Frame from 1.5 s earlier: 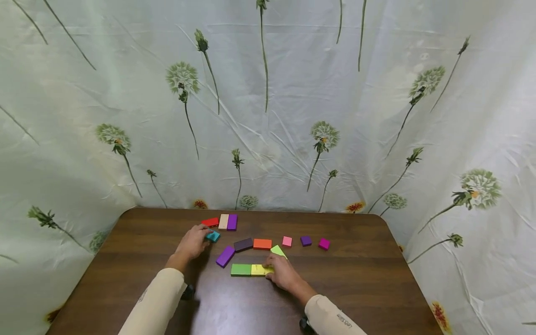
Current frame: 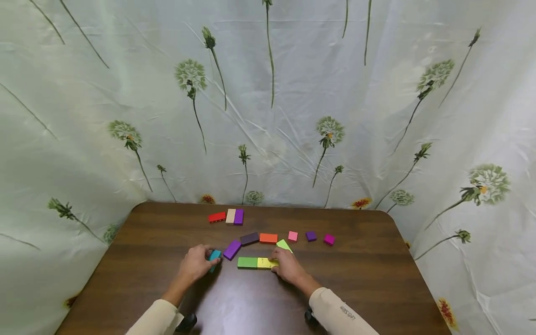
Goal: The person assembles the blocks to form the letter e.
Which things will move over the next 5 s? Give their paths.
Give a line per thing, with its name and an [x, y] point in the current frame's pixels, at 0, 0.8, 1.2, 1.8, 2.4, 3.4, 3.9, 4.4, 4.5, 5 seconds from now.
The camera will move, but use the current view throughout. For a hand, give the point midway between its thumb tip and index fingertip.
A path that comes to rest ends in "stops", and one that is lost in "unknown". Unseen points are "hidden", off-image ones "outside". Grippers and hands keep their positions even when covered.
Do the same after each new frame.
teal rectangular block: [214, 258] [219, 268] stops
magenta square block: [329, 239] [329, 239] [329, 239] [329, 239] [329, 239] [329, 239] [328, 239] [306, 237] [297, 238] [253, 252]
left hand: [213, 256] [219, 270] stops
right hand: [267, 268] [267, 267] [267, 268] [267, 267] [267, 267] [328, 240] [329, 242] [305, 241] [295, 242] [250, 256]

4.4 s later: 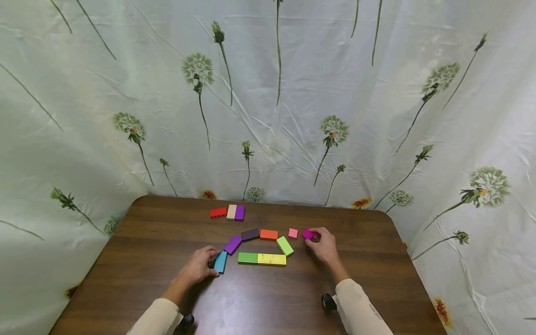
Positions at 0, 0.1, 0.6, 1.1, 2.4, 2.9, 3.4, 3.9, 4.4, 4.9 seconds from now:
magenta square block: [307, 234] [298, 236] [254, 248] [237, 254] [233, 257] stops
right hand: [306, 238] [296, 239] [251, 252] [234, 258] [231, 260] [232, 261] [244, 256] [267, 261] stops

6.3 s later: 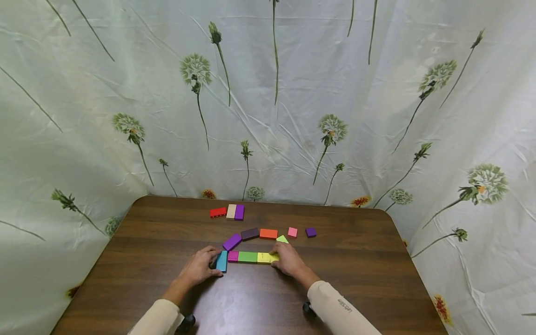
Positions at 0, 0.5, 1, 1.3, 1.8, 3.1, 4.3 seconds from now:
red rectangular block: [218, 213] [218, 213] [218, 213] [218, 213] [218, 213] [219, 212] [208, 222]
left hand: [218, 265] [219, 265] [220, 266] [220, 266] [219, 262] [213, 209] [206, 225]

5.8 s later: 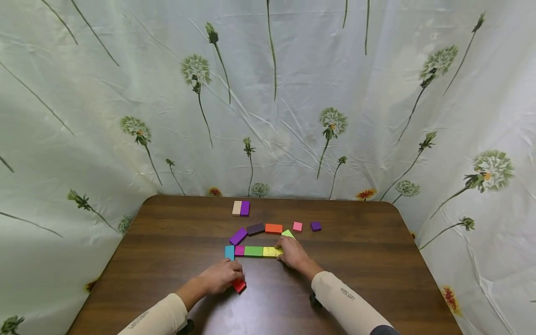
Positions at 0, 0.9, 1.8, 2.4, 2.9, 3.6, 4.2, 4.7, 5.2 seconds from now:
left hand: [235, 283] [232, 279] [231, 279] [230, 279] [224, 273] [228, 279] stops
right hand: [274, 255] [273, 255] [274, 255] [273, 255] [273, 255] [273, 256] [273, 255] [273, 256] [266, 242]

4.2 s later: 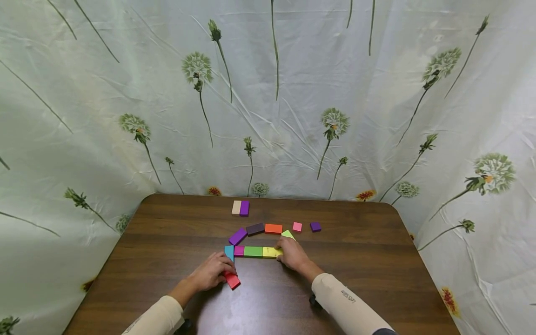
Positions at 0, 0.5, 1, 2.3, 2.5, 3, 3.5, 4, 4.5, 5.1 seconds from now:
purple rectangular block: [245, 208] [245, 208] [245, 208] [250, 210] [252, 219] [262, 259] [264, 272] [261, 274] [258, 284] [249, 290]
right hand: [273, 256] [273, 256] [266, 242] [244, 213] [246, 222] [254, 260] [254, 278] [253, 276] [250, 287] [243, 295]

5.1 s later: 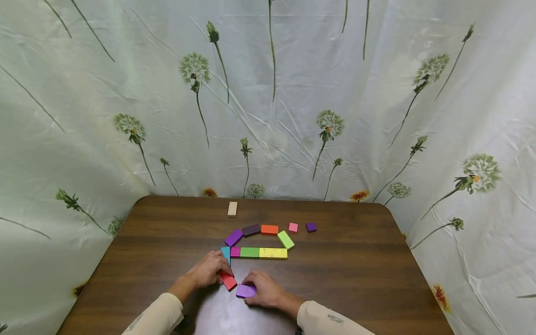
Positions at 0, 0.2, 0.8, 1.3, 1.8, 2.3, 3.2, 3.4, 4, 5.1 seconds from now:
beige rectangular block: [233, 208] [233, 208] [233, 208] [233, 208] [233, 208] [233, 208] [233, 208] [233, 208] [232, 208] [252, 229]
right hand: [240, 296] [240, 296] [238, 295] [237, 295] [237, 295] [238, 296] [249, 238] [239, 222] [226, 208] [249, 233]

